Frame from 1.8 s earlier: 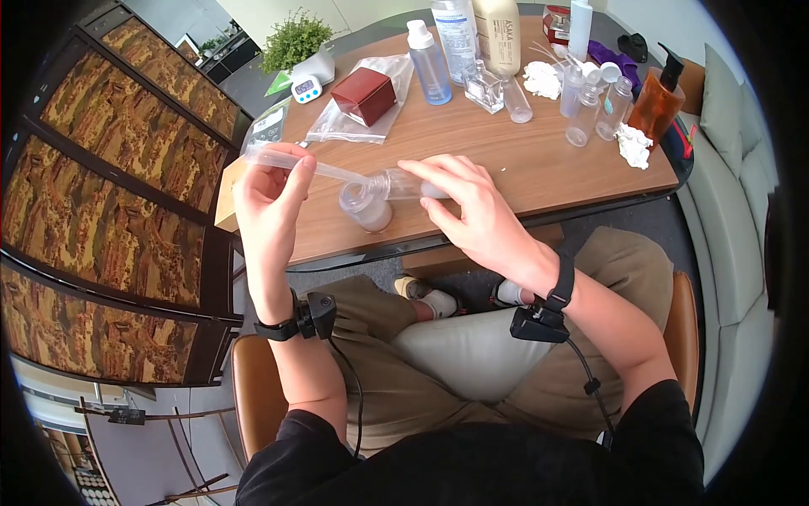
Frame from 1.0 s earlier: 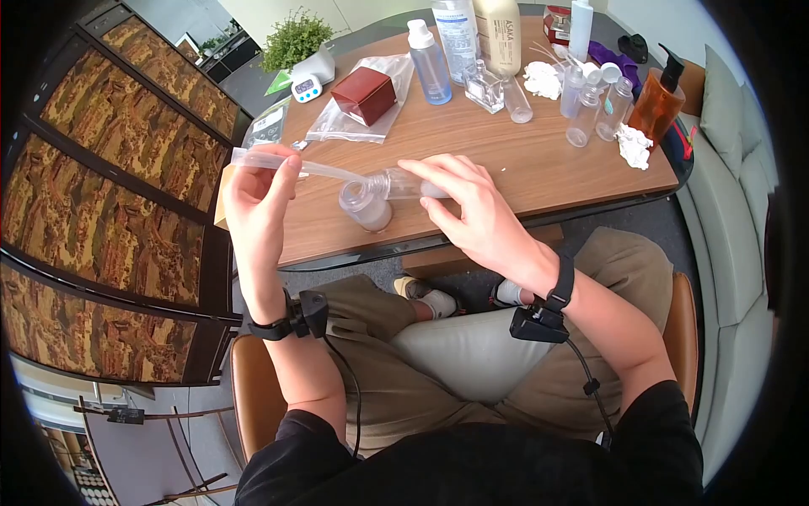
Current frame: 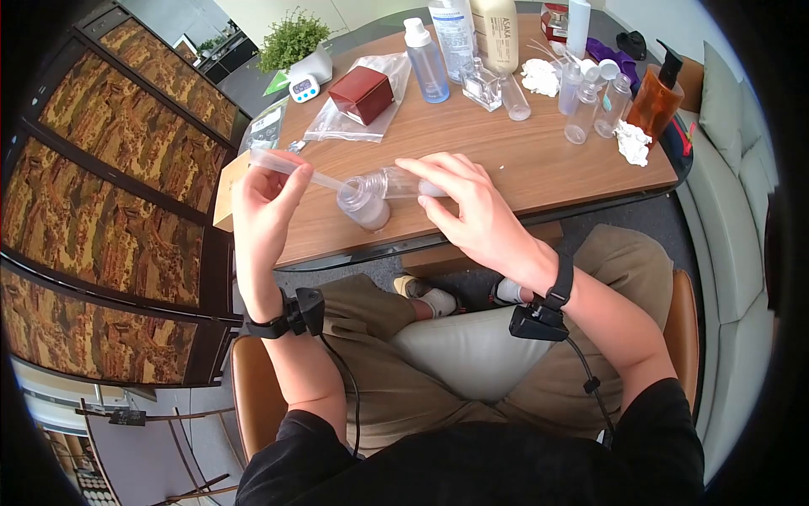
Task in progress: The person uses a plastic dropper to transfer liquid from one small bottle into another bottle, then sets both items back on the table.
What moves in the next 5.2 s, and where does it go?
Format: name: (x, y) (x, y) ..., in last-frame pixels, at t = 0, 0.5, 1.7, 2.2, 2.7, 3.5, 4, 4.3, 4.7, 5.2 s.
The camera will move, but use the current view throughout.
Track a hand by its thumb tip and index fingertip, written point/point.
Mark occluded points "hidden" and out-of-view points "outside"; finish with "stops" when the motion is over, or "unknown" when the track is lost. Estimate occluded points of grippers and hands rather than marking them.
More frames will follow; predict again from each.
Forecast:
clear plastic dropper: (307, 175) (329, 183) stops
left hand: (306, 165)/(303, 167) (339, 181)/(335, 182) stops

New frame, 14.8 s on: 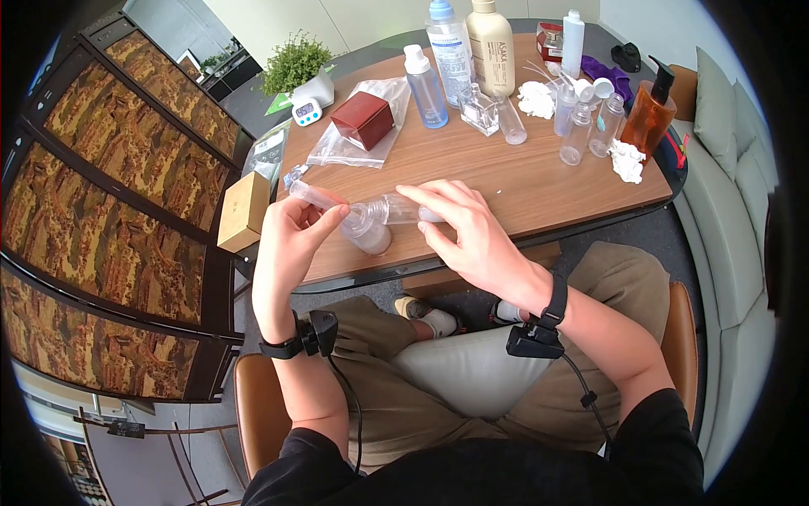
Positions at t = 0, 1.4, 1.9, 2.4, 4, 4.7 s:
clear plastic dropper: hidden (331, 205) (331, 205) hidden (332, 207) (272, 200)

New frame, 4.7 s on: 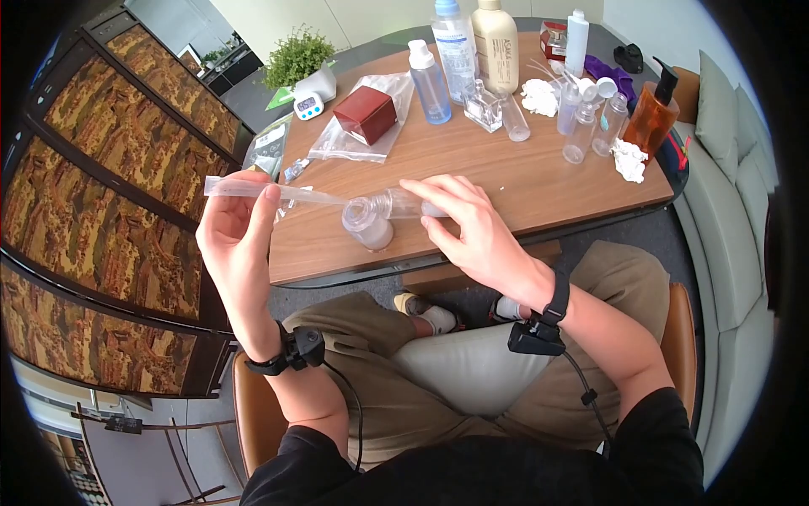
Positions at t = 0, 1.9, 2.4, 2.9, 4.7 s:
clear plastic dropper: (274, 192) (300, 189) (333, 203) stops
left hand: (274, 186)/(267, 176) (297, 182)/(289, 174) (346, 206)/(337, 199) (343, 206)/(337, 198) (342, 204)/(333, 187)

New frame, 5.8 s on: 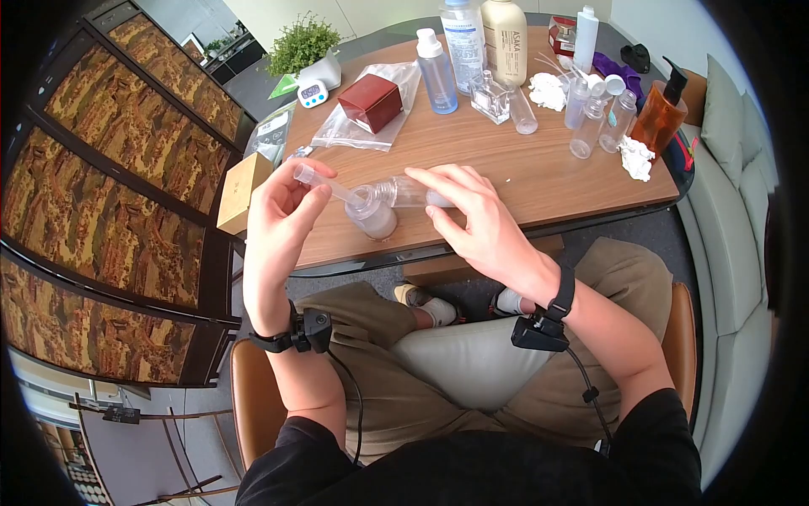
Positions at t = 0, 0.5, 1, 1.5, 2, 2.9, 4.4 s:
clear plastic dropper: (334, 188) (334, 189) (334, 189) (334, 189) (334, 188) (298, 178) (294, 174)
left hand: (327, 185)/(331, 176) (315, 185)/(331, 179) (319, 189)/(331, 180) (338, 192)/(332, 178) (339, 194)/(334, 180) (288, 178)/(287, 166) (281, 171)/(281, 159)

